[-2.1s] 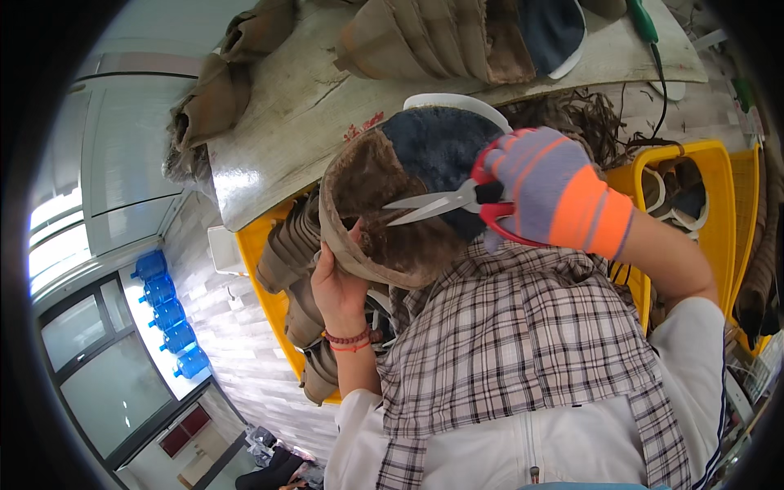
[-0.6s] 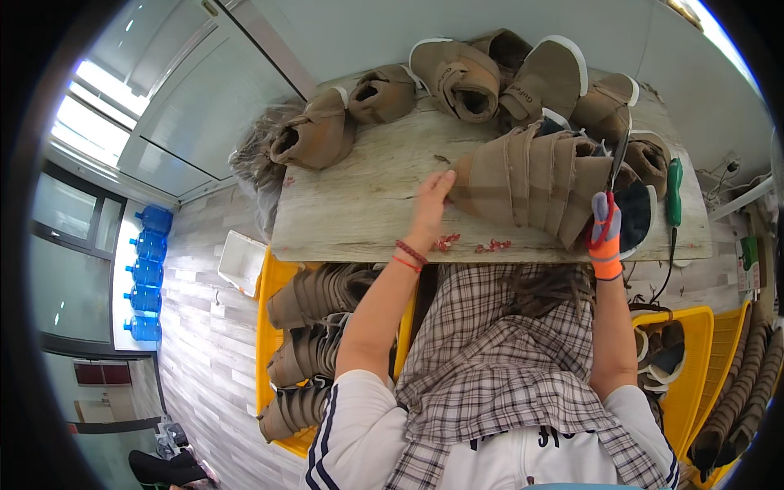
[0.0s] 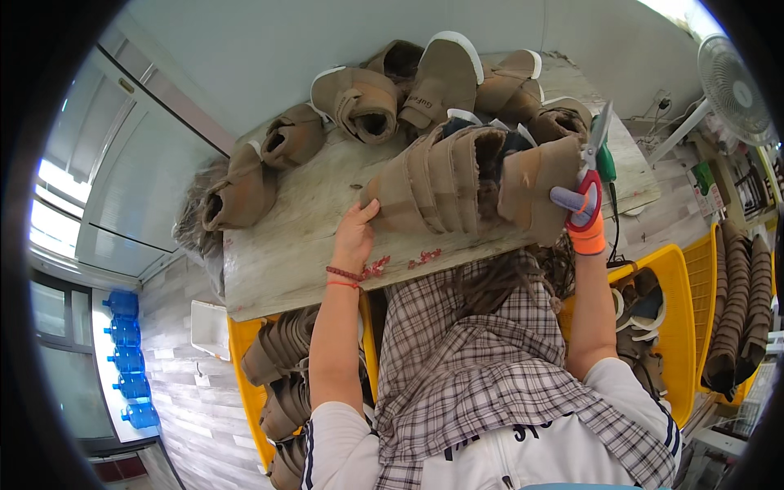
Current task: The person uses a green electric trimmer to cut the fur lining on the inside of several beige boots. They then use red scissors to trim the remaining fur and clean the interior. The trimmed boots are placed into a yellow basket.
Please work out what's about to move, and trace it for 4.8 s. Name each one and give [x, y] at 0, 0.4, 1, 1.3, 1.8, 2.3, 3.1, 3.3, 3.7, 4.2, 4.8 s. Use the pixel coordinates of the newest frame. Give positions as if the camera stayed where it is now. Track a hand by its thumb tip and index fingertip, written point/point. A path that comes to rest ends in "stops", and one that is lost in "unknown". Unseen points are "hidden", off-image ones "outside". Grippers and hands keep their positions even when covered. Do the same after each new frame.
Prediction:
red-handled scissors: [589, 169] [521, 138] [508, 171] [549, 200] [558, 242] [446, 328] [426, 340] [426, 338] [465, 317] [479, 312] [453, 311]
beige fur-lined boot upper: [540, 186] [509, 164] [522, 170] [519, 189] stops
beige fur-lined boot upper: [240, 192] [240, 192] [240, 192] [241, 190] [185, 249] [407, 327] [417, 333] [419, 333] [420, 330] [438, 337] [436, 335]
left hand: [376, 199]/[381, 189] [379, 195]/[388, 188] [329, 210]/[313, 200] [228, 220]/[217, 212] [160, 332]/[159, 309] [341, 360]/[352, 340] [354, 357]/[365, 336] [356, 356]/[368, 335] [357, 358]/[368, 337] [374, 339]/[389, 327] [374, 333]/[390, 330]
right hand: [554, 192]/[550, 165] [498, 170]/[501, 151] [503, 177]/[498, 173] [555, 202]/[532, 196] [544, 266]/[540, 242] [468, 332]/[464, 314] [447, 328]/[447, 321] [448, 329]/[448, 323] [473, 342]/[481, 314] [494, 322]/[498, 303] [474, 315]/[472, 300]

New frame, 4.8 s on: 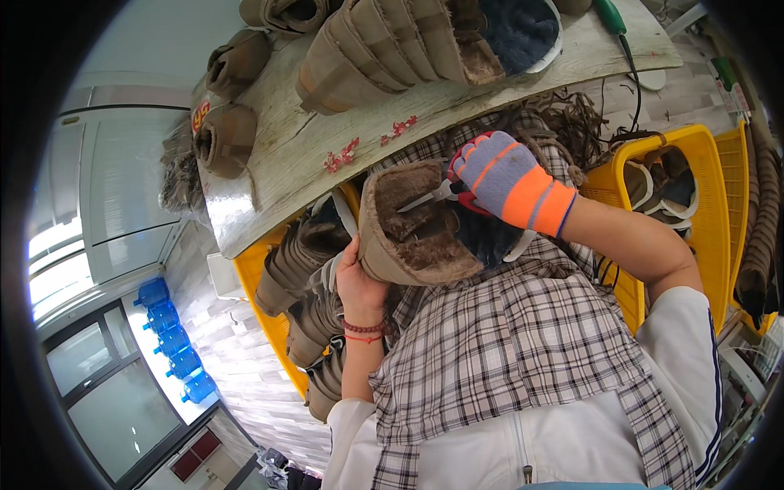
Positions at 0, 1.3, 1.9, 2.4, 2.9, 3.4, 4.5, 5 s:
red-handled scissors: [443, 191] [536, 29] [503, 8] [589, 61] [458, 183] [408, 225] [420, 234] [414, 224]
beige fur-lined boot upper: [435, 223] [545, 21] [491, 20] [504, 47] stops
beige fur-lined boot upper: [225, 140] [225, 140] [225, 140] [182, 150] [386, 212] [403, 228] stops
nested stack of beige boot uppers: [394, 47] [388, 36] [390, 39] [394, 75] stops
left hand: [357, 235]/[374, 228] [301, 89]/[318, 79] [287, 95]/[290, 91] [165, 213]/[164, 199] [314, 278]/[325, 253] [345, 272]/[352, 255] stops
right hand: [470, 193]/[465, 174] [499, 31]/[515, 6] [486, 21]/[483, 25] [581, 72]/[551, 55] [487, 188]/[480, 160] [436, 217]/[437, 203] [448, 228]/[452, 215] [448, 223]/[449, 202]

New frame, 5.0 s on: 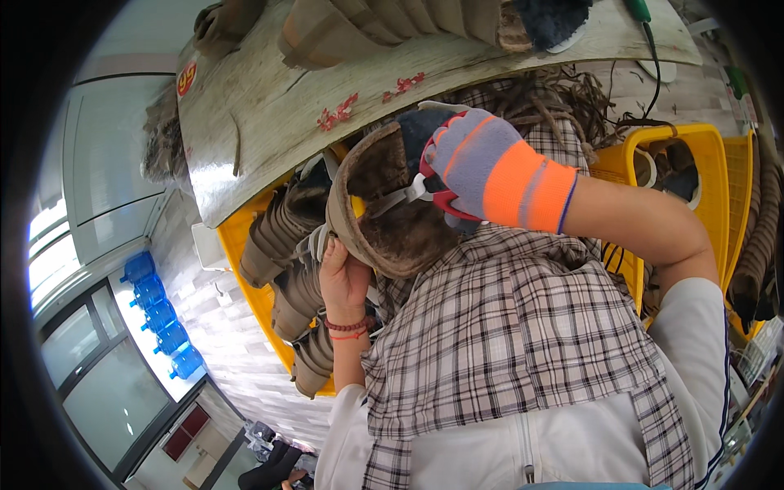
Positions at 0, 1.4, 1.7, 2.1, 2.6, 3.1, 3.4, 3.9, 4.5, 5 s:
red-handled scissors: [416, 190] outside outside outside [611, 45] [491, 132] [458, 189] [437, 193] [449, 190] [456, 185]
beige fur-lined boot upper: [404, 194] outside outside outside outside stops
beige fur-lined boot upper: [227, 23] [227, 23] [227, 23] [227, 23] [167, 61] [328, 163] [418, 194] stops
nested stack of beige boot uppers: [404, 22] outside outside [382, 1] [383, 17] stops
left hand: [339, 241]/[345, 221] [294, 34]/[311, 22] [280, 45]/[301, 27] [243, 88]/[234, 85] [138, 107]/[141, 106] [242, 269]/[255, 232] [335, 247]/[349, 222] [344, 243]/[356, 222] [346, 244]/[356, 222] unknown
right hand: [455, 191]/[457, 168] outside outside outside [599, 57]/[574, 40] [522, 145]/[518, 110] [486, 193]/[484, 169] [467, 196]/[468, 169] [478, 194]/[476, 167] [483, 196]/[484, 168]

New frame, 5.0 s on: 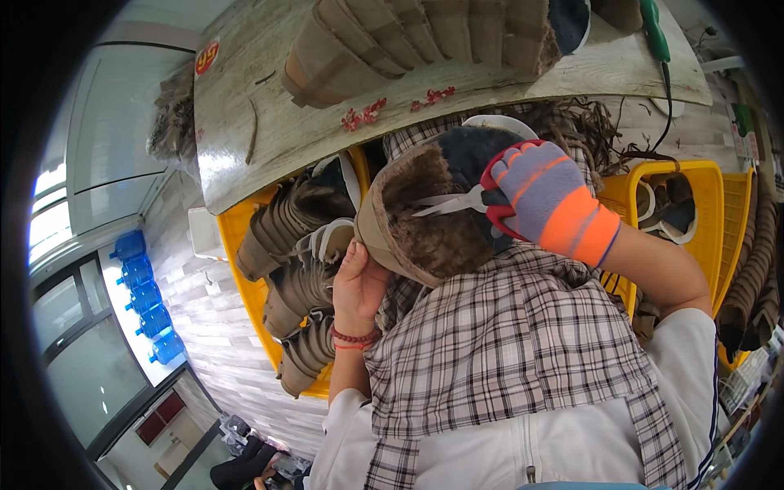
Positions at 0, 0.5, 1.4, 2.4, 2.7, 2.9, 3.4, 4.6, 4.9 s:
red-handled scissors: [473, 200] [467, 218] [669, 109] [573, 46] [609, 67] [625, 82] [610, 91] [423, 228] [415, 229]
beige fur-lined boot upper: [438, 202] [439, 201] [587, 103] [559, 38] [565, 49] stops
beige fur-lined boot upper: outside outside outside outside outside outside [362, 176] [405, 227] [404, 226]
nested stack of beige boot uppers: [420, 37] [420, 37] [420, 37] [436, 19] [407, 58] stops
right hand: [497, 213]/[501, 186] [494, 226]/[501, 202] [603, 109]/[622, 81] [568, 46]/[547, 37] [610, 76]/[572, 64] [622, 91]/[589, 78] [582, 122]/[570, 89] [451, 231]/[454, 207] [445, 223]/[445, 208]

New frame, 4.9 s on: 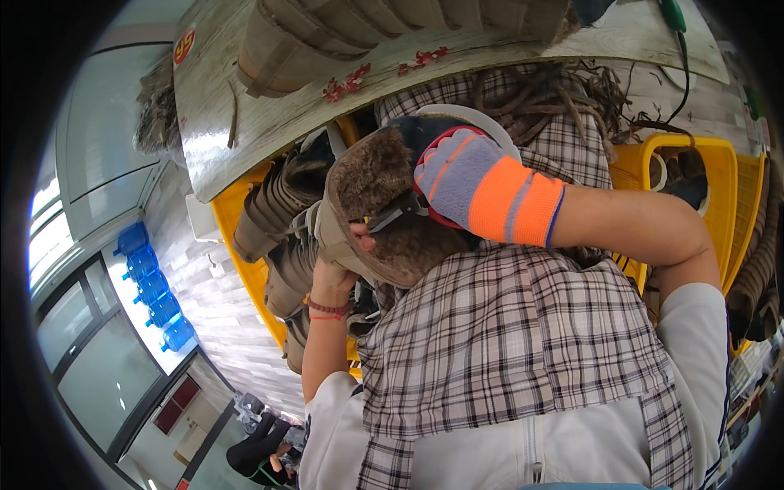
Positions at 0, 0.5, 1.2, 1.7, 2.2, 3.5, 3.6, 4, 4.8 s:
red-handled scissors: [410, 205] [443, 184] [438, 177] [455, 217] [442, 217] outside outside [628, 34] [677, 76]
beige fur-lined boot upper: [402, 198] [405, 200] [405, 200] [410, 194] [411, 191] [615, 11] [599, 3] [616, 6] [622, 26]
nested stack of beige boot uppers: [390, 20] [390, 20] [390, 20] [390, 20] [390, 20] outside outside outside outside
left hand: [353, 238]/[357, 227] [351, 236]/[358, 227] [350, 239]/[355, 228] [355, 241]/[359, 226] [354, 239]/[361, 225] outside outside outside unknown
right hand: [444, 197]/[444, 181] [471, 190]/[478, 167] [473, 196]/[474, 161] [485, 228]/[483, 197] [477, 221]/[479, 203] outside outside [626, 36]/[591, 16] [673, 100]/[637, 59]

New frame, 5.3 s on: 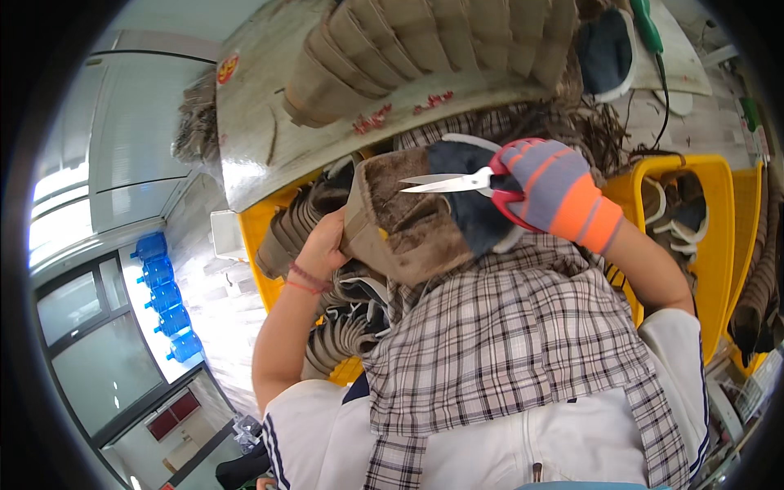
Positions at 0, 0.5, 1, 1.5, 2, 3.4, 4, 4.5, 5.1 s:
red-handled scissors: [481, 181] [456, 190] [428, 184] [426, 186] [450, 221] [612, 155] [561, 10] [566, 10] [559, 10]
beige fur-lined boot upper: [423, 208] [424, 210] [416, 210] [419, 215] [418, 213] [575, 142] [569, 21] [579, 31] [581, 29]
nested stack of beige boot uppers: [435, 43] [435, 43] [435, 43] [435, 43] [435, 43] [435, 43] [436, 22] [431, 20] [443, 18]
left hand: [356, 204]/[369, 203] [366, 221]/[370, 203] [357, 212]/[375, 199] [356, 224]/[374, 204] [353, 226]/[367, 203] [481, 103]/[496, 79] outside [325, 48]/[325, 4] outside
right hand: [503, 193]/[505, 165] [476, 198]/[482, 176] [457, 177]/[458, 169] [456, 183]/[458, 175] [475, 233]/[484, 207] [559, 171]/[574, 129] [535, 12]/[537, 7] [550, 14]/[543, 21] [538, 12]/[536, 21]

